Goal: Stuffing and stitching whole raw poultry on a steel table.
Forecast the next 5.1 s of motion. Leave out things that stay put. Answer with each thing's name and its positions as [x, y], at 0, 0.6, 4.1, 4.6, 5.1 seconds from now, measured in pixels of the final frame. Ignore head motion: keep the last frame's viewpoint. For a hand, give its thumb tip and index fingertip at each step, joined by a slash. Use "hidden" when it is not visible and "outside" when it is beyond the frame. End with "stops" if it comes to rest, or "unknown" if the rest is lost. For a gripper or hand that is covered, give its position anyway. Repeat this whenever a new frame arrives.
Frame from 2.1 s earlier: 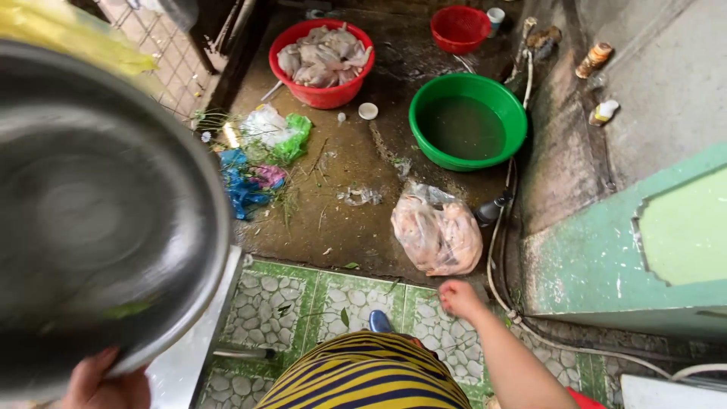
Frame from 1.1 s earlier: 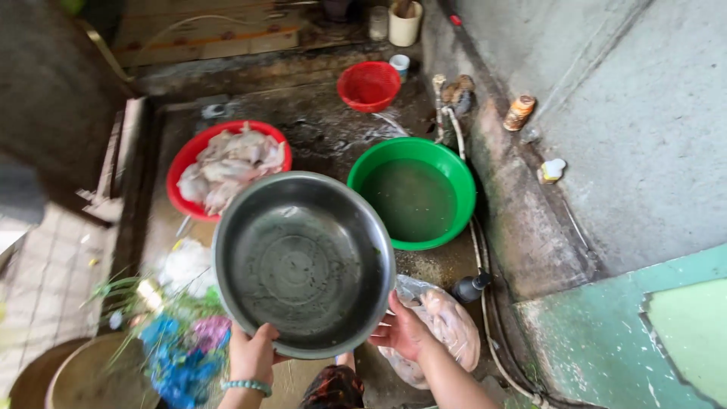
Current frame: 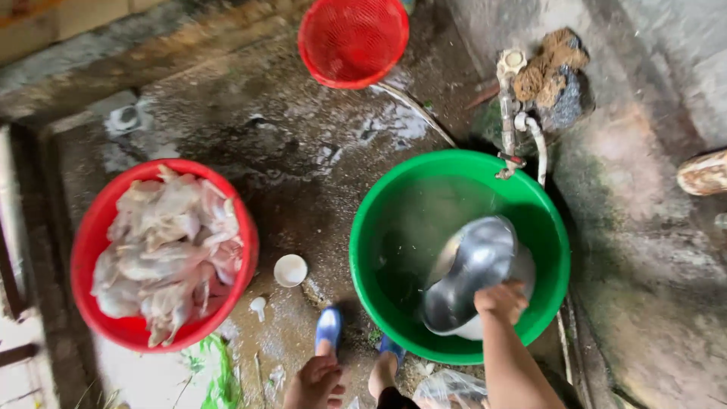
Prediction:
round steel basin: [477, 276] [441, 220] [583, 391] hidden hidden
left hand: [338, 373]/[336, 361] [395, 233]/[387, 221] unknown
right hand: [492, 294]/[523, 293] [449, 296]/[455, 303] unknown

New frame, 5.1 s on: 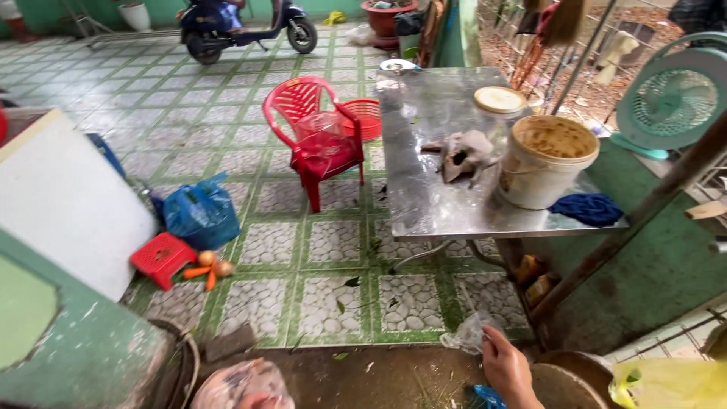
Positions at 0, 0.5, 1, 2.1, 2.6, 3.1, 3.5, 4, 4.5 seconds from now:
thin metal trussing needle: hidden [512, 299] [507, 282] [462, 201] [467, 196] [469, 191] [471, 178] [466, 191] [467, 201]
left hand: [296, 376]/[289, 376] [390, 266]/[387, 265] [428, 176]/[433, 176] [461, 177]/[468, 174] [467, 176]/[468, 169] [468, 176]/[469, 169] [463, 176]/[465, 172] [464, 171]/[468, 175] [453, 173]/[463, 176]
right hand: [485, 340]/[485, 326] [516, 322]/[518, 321] [506, 299]/[509, 299] [461, 213]/[465, 213] [463, 203]/[466, 204] [465, 198]/[467, 200] [470, 191]/[464, 198] [468, 195]/[469, 201] [470, 206]/[463, 212]

